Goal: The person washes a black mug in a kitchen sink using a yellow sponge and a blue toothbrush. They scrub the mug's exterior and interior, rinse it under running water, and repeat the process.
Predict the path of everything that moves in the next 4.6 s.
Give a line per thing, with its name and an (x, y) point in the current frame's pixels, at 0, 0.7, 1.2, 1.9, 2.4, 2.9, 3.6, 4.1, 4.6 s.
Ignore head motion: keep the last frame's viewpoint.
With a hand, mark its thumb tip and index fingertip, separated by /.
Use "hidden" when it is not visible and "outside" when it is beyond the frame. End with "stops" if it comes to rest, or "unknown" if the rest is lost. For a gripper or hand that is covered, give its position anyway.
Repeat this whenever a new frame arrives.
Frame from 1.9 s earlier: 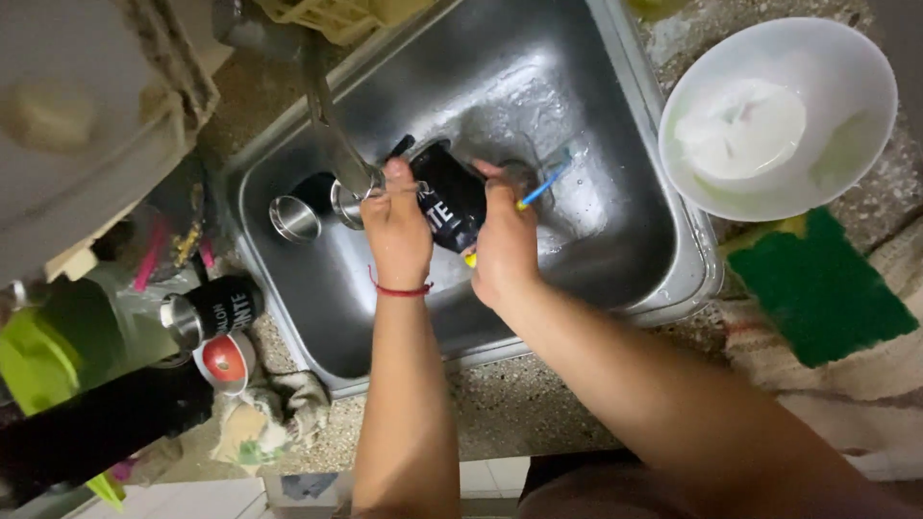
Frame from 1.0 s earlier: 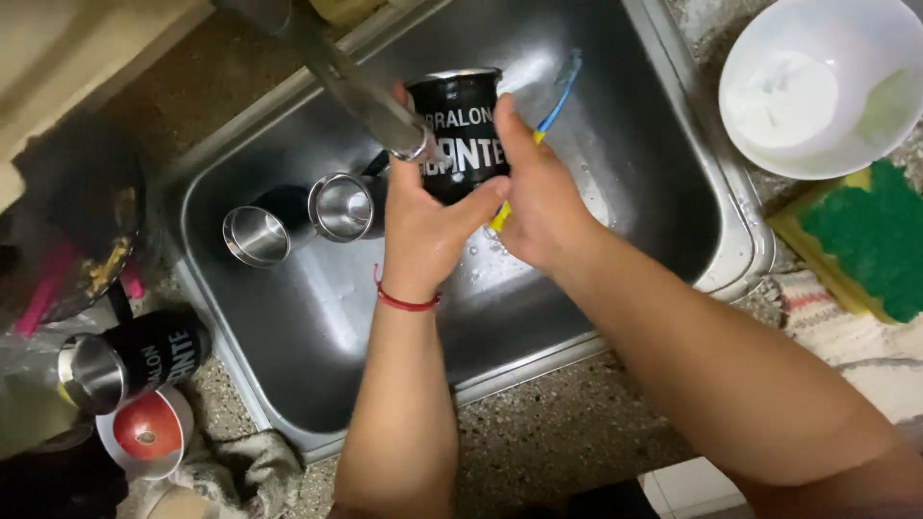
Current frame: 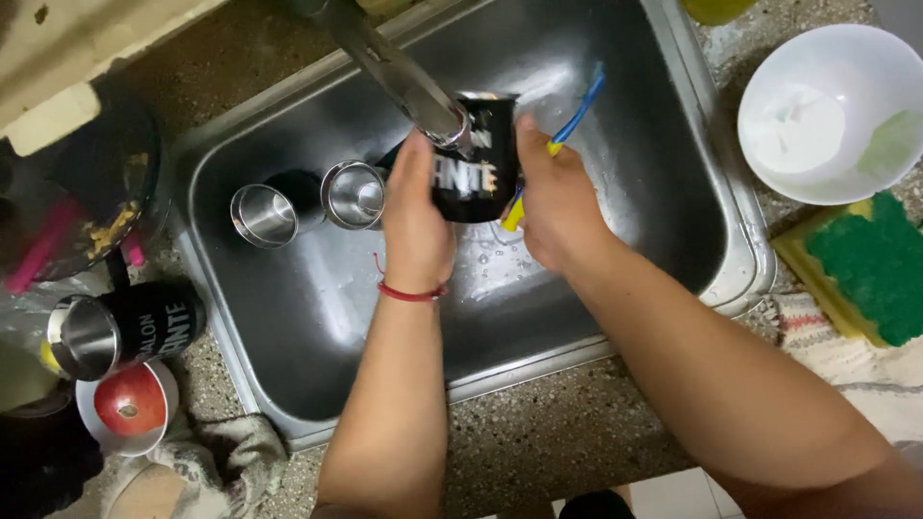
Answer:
black steel-rimmed mug with white lettering: (473, 159) (485, 167) (501, 174) (473, 172) (497, 148) (469, 179) (372, 259) (365, 267) (374, 295)
blue and yellow toothbrush: (555, 146) (545, 158) (571, 143) (542, 155) (588, 137) (560, 146) (460, 262) (444, 272) (447, 286)
left hand: (433, 141)/(434, 114) (501, 198)/(463, 129) (499, 221)/(476, 132) (420, 136)/(420, 128) (453, 148)/(464, 143) (460, 186)/(455, 195) (316, 260)/(366, 200) (291, 237)/(366, 193) (325, 236)/(383, 222)
right hand: (529, 118)/(501, 154) (527, 115)/(489, 133) (533, 130)/(499, 131) (511, 126)/(500, 113) (551, 108)/(533, 77) (520, 133)/(494, 130) (425, 269)/(412, 209) (441, 276)/(448, 282) (449, 278)/(470, 293)

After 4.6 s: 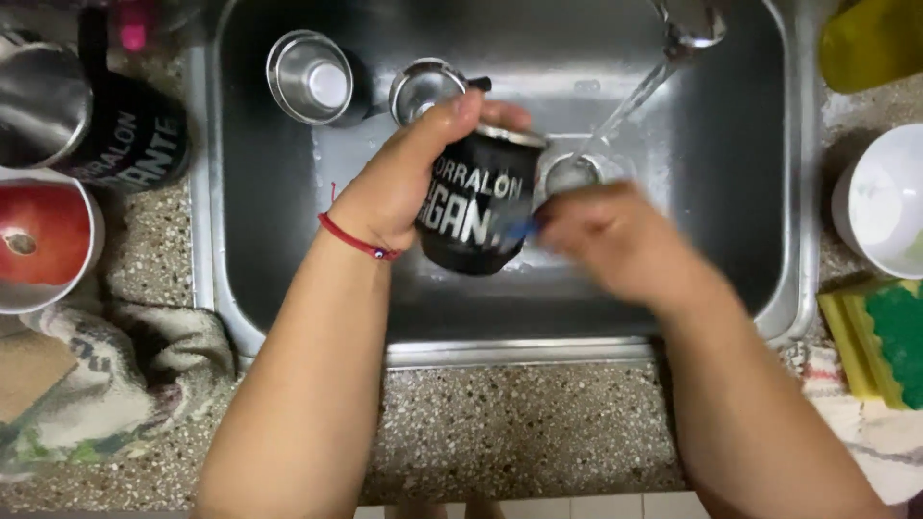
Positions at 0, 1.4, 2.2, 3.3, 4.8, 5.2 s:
black steel-rimmed mug with white lettering: (477, 199) (485, 197) (501, 167) (496, 197) (483, 201) (469, 185)
blue and yellow toothbrush: (537, 226) (555, 195) (557, 182) (554, 194) (550, 196) (521, 253)
left hand: (475, 99)/(519, 122) (525, 123)/(515, 135) (501, 102)/(517, 72) (530, 122)/(513, 137) (475, 79)/(527, 135) (446, 53)/(518, 128)
right hand: (547, 217)/(557, 243) (551, 219)/(547, 237) (562, 185)/(577, 219) (551, 214)/(549, 228) (556, 214)/(551, 240) (537, 251)/(528, 245)

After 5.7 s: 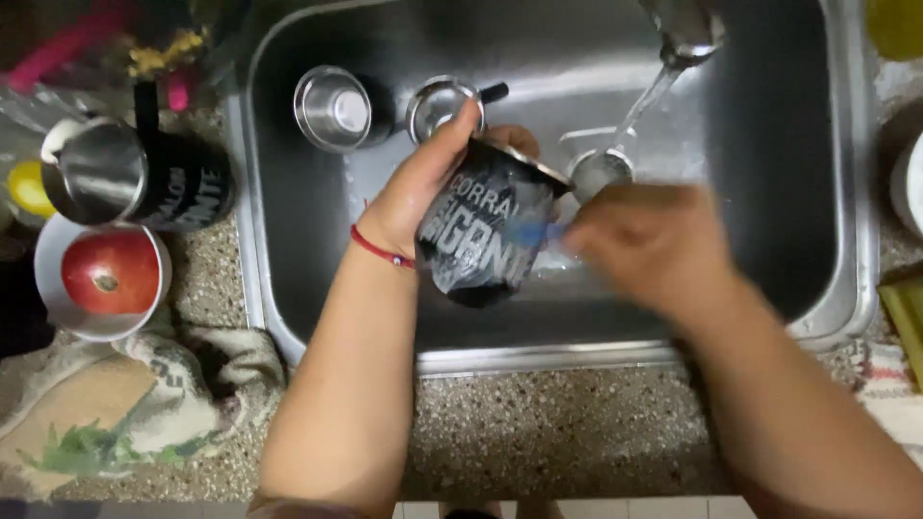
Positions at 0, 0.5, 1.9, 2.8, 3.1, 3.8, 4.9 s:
black steel-rimmed mug with white lettering: (486, 223) (475, 217) (478, 226) (492, 224) (500, 225) (512, 226) (495, 220)
blue and yellow toothbrush: (557, 232) (550, 244) (546, 251) (555, 229) (578, 208) (581, 213) (529, 248)
left hand: (475, 102)/(529, 159) (460, 95)/(514, 154) (453, 96)/(503, 158) (495, 124)/(511, 161) (515, 132)/(517, 159) (541, 141)/(507, 168) (511, 128)/(490, 152)
right hand: (560, 246)/(583, 259) (553, 251)/(579, 258) (556, 241)/(581, 257) (564, 231)/(618, 255) (575, 222)/(611, 251) (591, 217)/(660, 250) (541, 250)/(603, 271)

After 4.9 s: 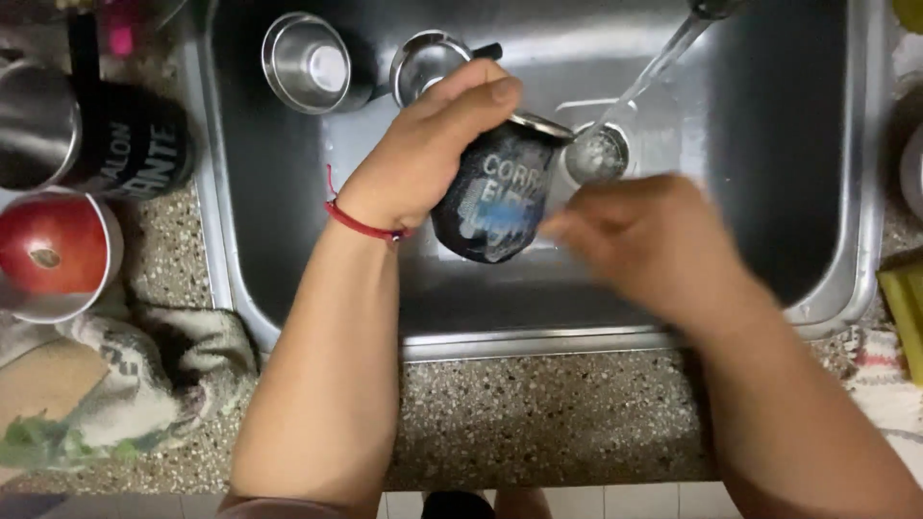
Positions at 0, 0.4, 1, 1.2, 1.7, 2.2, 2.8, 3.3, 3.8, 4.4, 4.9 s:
black steel-rimmed mug with white lettering: (496, 187) (489, 180) (473, 150) (485, 158) (497, 160) (523, 160) (626, 97) (616, 97) (658, 100) (620, 98) (656, 79)
blue and yellow toothbrush: (531, 221) (565, 192) (571, 194) (574, 186) (566, 179) (609, 131) (763, 77) (709, 85) (766, 58) (704, 97) (712, 115)
left hand: (521, 79)/(493, 109) (488, 66)/(496, 99) (438, 21)/(505, 65) (450, 21)/(530, 72) (476, 34)/(512, 75) (516, 65)/(526, 71) (618, 3)/(584, 49) (548, 104)/(557, 49) (600, 43)/(592, 37) (610, 29)/(606, 11) (666, 23)/outside
right hand: (544, 223)/(610, 248) (555, 216)/(585, 247) (570, 215)/(582, 240) (585, 203)/(582, 222) (582, 189)/(608, 222) (627, 144)/(628, 191) (732, 58)/(719, 66) (710, 46)/(632, 89) (740, 39)/(692, 63) (698, 73)/(661, 83) (687, 102)/(689, 40)

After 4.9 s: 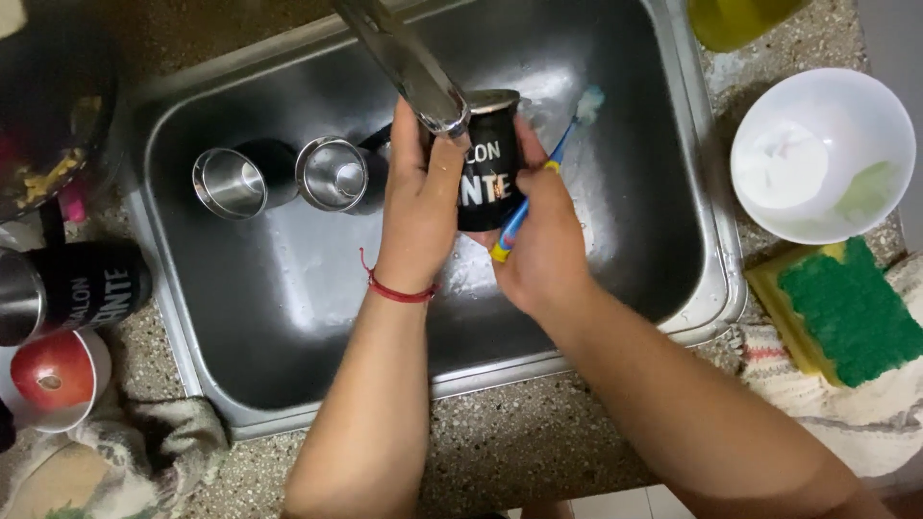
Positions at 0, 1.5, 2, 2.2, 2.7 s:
black steel-rimmed mug with white lettering: (479, 161) (496, 145) (499, 128) (503, 129) (475, 156)
blue and yellow toothbrush: (545, 173) (555, 158) (556, 142) (558, 141) (528, 159)
left hand: (452, 131)/(439, 77) (529, 199)/(440, 52) (525, 195)/(471, 103) (523, 200)/(478, 140) (468, 170)/(456, 111)
right hand: (518, 169)/(510, 118) (528, 140)/(505, 147) (530, 109)/(498, 113) (542, 99)/(503, 104) (512, 131)/(493, 157)

